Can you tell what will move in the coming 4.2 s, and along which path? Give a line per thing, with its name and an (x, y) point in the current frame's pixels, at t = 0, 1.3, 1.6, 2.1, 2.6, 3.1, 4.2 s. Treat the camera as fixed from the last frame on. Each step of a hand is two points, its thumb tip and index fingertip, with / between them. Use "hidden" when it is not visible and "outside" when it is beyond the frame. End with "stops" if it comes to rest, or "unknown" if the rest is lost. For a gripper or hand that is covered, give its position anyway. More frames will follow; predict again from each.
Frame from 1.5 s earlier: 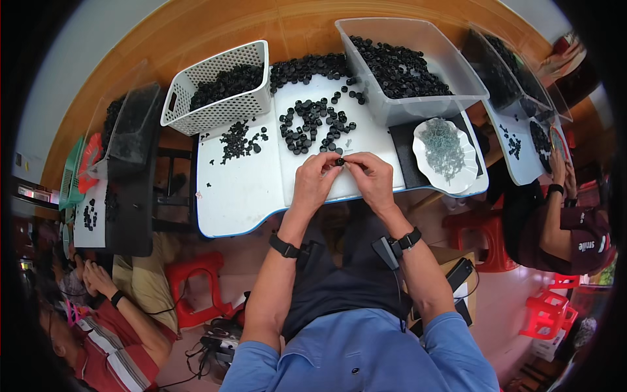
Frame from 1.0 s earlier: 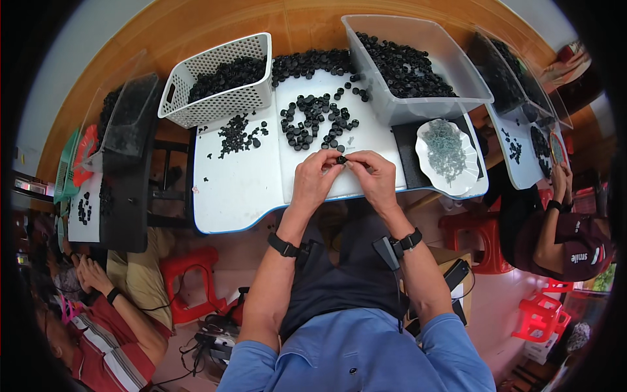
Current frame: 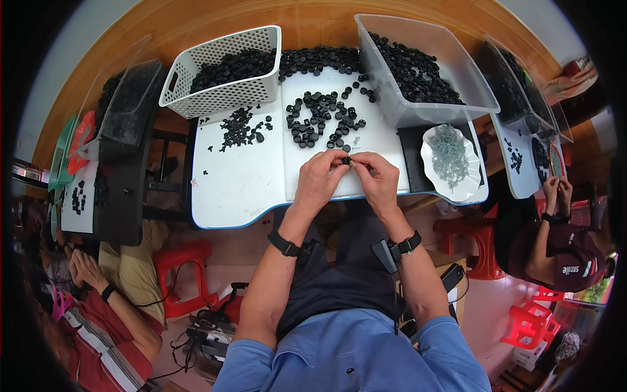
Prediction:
left hand: (347, 166)/(344, 154) (346, 159)/(343, 154) (347, 162)/(344, 156) (346, 164)/(345, 156) (345, 164)/(342, 156) (343, 159)/(342, 150) (313, 107)/(320, 94)

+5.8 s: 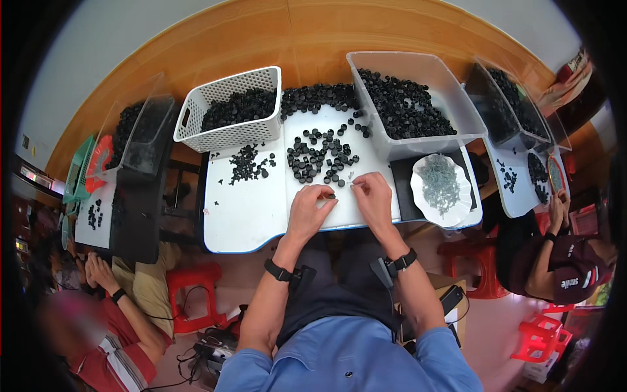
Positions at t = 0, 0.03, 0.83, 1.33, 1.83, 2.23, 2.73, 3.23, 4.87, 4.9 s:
tiny metal spring: (351, 183) (350, 183) (339, 190) (336, 193) (338, 192) (339, 192) (340, 191) (338, 192) hidden hidden
right hand: (359, 188)/(359, 184) (358, 186)/(359, 183) (342, 190)/(341, 186) (339, 192)/(341, 190) (337, 196)/(339, 193) (339, 196)/(340, 194) (343, 192)/(342, 188) stops

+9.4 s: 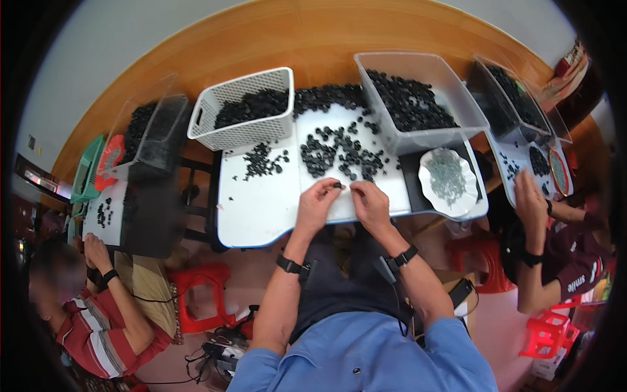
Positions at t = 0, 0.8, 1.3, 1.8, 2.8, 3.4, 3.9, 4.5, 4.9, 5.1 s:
pile of black plastic caps: (339, 153) (339, 153) (355, 154) (354, 155) (341, 151) (330, 150) stops
left hand: (338, 191)/(339, 181) (337, 167)/(336, 153) (354, 176)/(350, 166) (353, 175)/(351, 171) (334, 186)/(333, 184) (325, 181)/(325, 182) (323, 183)/(324, 182) (329, 181)/(330, 180) (328, 179)/(328, 178) (323, 178)/(324, 179)
right hand: (355, 191)/(355, 187) (371, 181)/(375, 172) (373, 181)/(377, 172) (373, 182)/(377, 173) (346, 177)/(372, 157) (337, 158)/(354, 140) (331, 141)/(343, 131) (344, 138)/(358, 119) (347, 140)/(361, 130) (337, 145)/(346, 135)

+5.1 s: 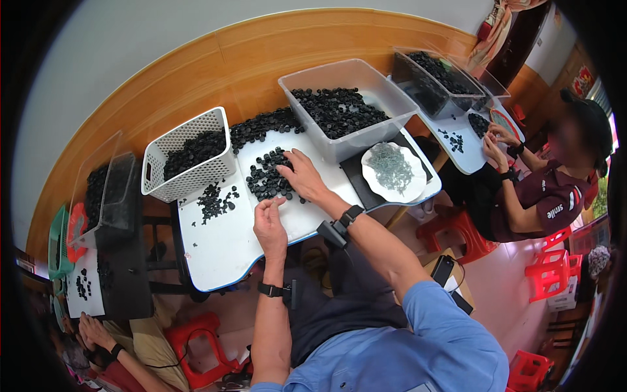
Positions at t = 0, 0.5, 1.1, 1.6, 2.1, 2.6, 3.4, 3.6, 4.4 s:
pinch of small metal springs: hidden hidden hidden hidden (401, 167) (373, 162) (333, 184) stops
left hand: (273, 202)/(274, 203) (280, 202)/(281, 201) (329, 196)/(327, 193) (313, 194)/(316, 183) (331, 201)/(330, 191) (332, 203)/(333, 194) (332, 197)/(326, 190) (323, 199)/(319, 193) (315, 215)/(282, 191)
right hand: (279, 167)/(285, 156) (310, 183)/(310, 170) (359, 201)/(358, 196) (390, 184)/(397, 166) (403, 173)/(400, 168) (375, 169)/(374, 165) (365, 237)/(362, 232) (358, 283)/(354, 280) (349, 293)/(345, 289)

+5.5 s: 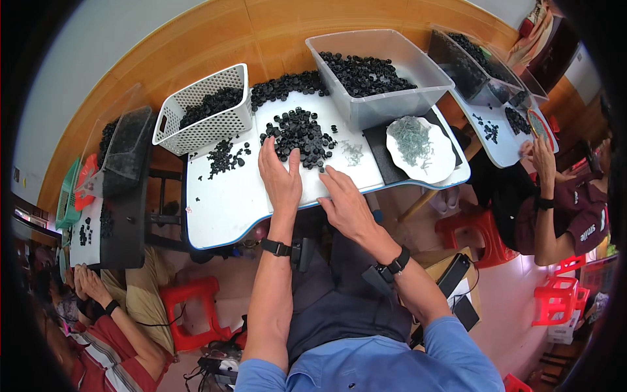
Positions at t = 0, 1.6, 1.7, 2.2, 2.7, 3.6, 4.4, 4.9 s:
left hand: (298, 150)/(271, 138) (314, 178)/(310, 169) (315, 177)/(311, 168) (314, 177)/(310, 168) (317, 180)/(312, 171) (316, 178)/(309, 169) (315, 176)/(310, 169) (300, 172)/(292, 160)
right hand: (323, 199)/(324, 175) (354, 158)/(353, 158) (350, 159)/(351, 159) (330, 164)/(327, 159) (324, 174)/(322, 163) (320, 173)/(320, 173) (321, 170)/(316, 166) (326, 169)/(322, 163)

